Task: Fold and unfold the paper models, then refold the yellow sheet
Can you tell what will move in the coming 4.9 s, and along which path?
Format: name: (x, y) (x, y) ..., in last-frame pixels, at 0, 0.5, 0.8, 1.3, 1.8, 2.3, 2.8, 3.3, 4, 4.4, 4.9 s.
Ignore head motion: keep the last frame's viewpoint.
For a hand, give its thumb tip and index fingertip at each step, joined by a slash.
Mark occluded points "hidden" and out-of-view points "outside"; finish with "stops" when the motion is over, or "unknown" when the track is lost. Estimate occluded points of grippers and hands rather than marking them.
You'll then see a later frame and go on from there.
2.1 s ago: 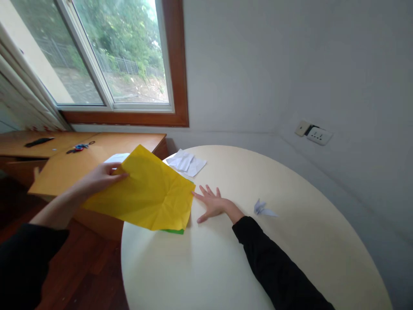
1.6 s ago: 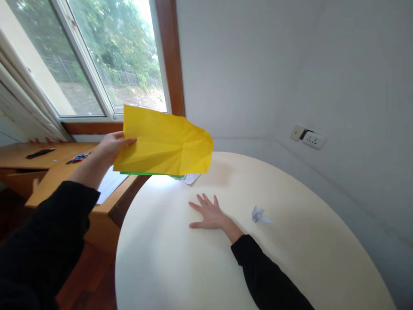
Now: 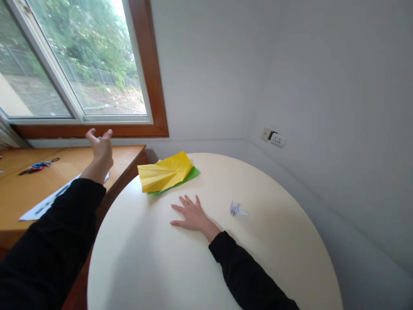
white origami paper model: (236, 209) (236, 209) (235, 209) (219, 203) (198, 190) (194, 181) stops
left hand: (110, 126)/(123, 131) (185, 172)/(183, 153) (226, 211)/(217, 191) (226, 208)/(222, 202) (201, 189)/(199, 191) (195, 179)/(194, 180) (197, 181)/(195, 180) (196, 181)/(194, 179) (196, 181)/(192, 178) (194, 178)/(192, 178) (196, 181)/(193, 177)
right hand: (170, 224)/(172, 205) (218, 218)/(215, 206) (248, 216)/(248, 202) (224, 206)/(224, 204) (202, 192)/(203, 194) (197, 182)/(199, 184) (199, 180)/(200, 181) (198, 184)/(196, 178) (195, 185)/(195, 178) (196, 185)/(196, 176) (196, 184)/(195, 174)

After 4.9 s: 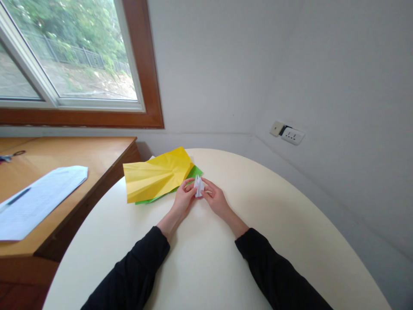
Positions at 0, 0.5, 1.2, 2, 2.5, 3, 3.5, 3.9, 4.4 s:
white origami paper model: (199, 187) (196, 187) (196, 193) (190, 195) (192, 195) (191, 196) (186, 195) (189, 196) (192, 198)
left hand: (200, 187)/(195, 180) (199, 186)/(197, 185) (195, 184)/(191, 178) (196, 185)/(197, 187) (196, 184)/(194, 185) (192, 183)/(192, 183) (186, 180)/(185, 180) (185, 180)/(183, 181) (189, 182)/(187, 182)
right hand: (199, 191)/(198, 177) (198, 195)/(193, 189) (203, 198)/(200, 208) (204, 198)/(197, 203) (207, 197)/(195, 192) (207, 198)/(195, 191) (211, 206)/(198, 199) (211, 226)/(194, 217) (211, 221)/(217, 232)

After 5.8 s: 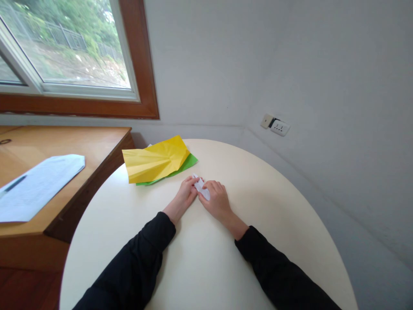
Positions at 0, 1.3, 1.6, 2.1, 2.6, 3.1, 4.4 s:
left hand: (202, 178)/(197, 178) (206, 182)/(202, 175) (208, 185)/(202, 177) (207, 184)/(200, 178) (206, 179)/(201, 183) stops
right hand: (201, 192)/(202, 190) (208, 182)/(211, 181) (207, 184)/(210, 180) (205, 188)/(210, 175) (202, 189)/(207, 180) (207, 184)/(207, 183) (207, 189)/(213, 193)

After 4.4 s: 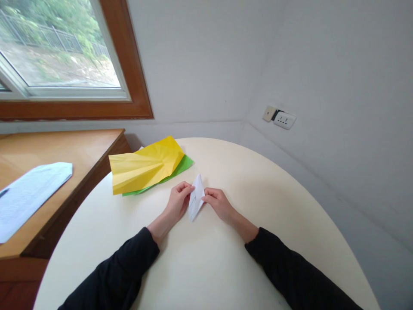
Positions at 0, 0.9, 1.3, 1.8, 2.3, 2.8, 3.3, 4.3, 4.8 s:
white origami paper model: (196, 197) (199, 200) (203, 198) (203, 194) (202, 194) (201, 191) (200, 190) stops
right hand: (201, 198)/(208, 202) (204, 196)/(209, 201) (207, 191)/(212, 198) (207, 187)/(210, 194) (204, 188)/(208, 190) (203, 190)/(204, 186) (205, 191)/(200, 189) (203, 192)/(198, 185) (202, 194)/(198, 184)

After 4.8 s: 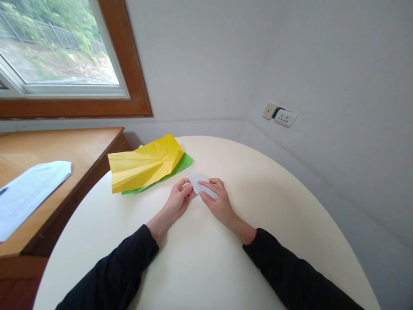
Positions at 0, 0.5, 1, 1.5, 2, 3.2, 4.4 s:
left hand: (196, 185)/(193, 184) (200, 188)/(199, 181) (198, 187)/(198, 182) (198, 186)/(198, 182) (199, 187)/(200, 184) (194, 181)/(195, 185) (200, 187)/(198, 192)
right hand: (202, 192)/(198, 182) (203, 192)/(193, 186) (205, 190)/(198, 186) (206, 188)/(205, 182) (203, 188)/(203, 185) (203, 188)/(203, 190) (206, 186)/(204, 185)

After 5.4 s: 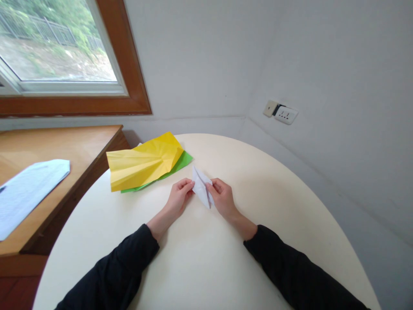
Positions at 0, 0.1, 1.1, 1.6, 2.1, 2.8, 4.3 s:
white origami paper model: (202, 188) (202, 188) (198, 194) (199, 195) (194, 191) (192, 187) (199, 189)
left hand: (196, 182)/(195, 186) (196, 182)/(194, 187) (197, 183)/(196, 188) (195, 182)/(194, 188) (191, 178)/(190, 183) (193, 181)/(190, 179) (198, 187)/(202, 182)
right hand: (207, 184)/(206, 188) (206, 184)/(206, 188) (201, 192)/(197, 186) (201, 194)/(200, 196) (206, 194)/(197, 194) (203, 197)/(195, 199) (205, 195)/(193, 202)

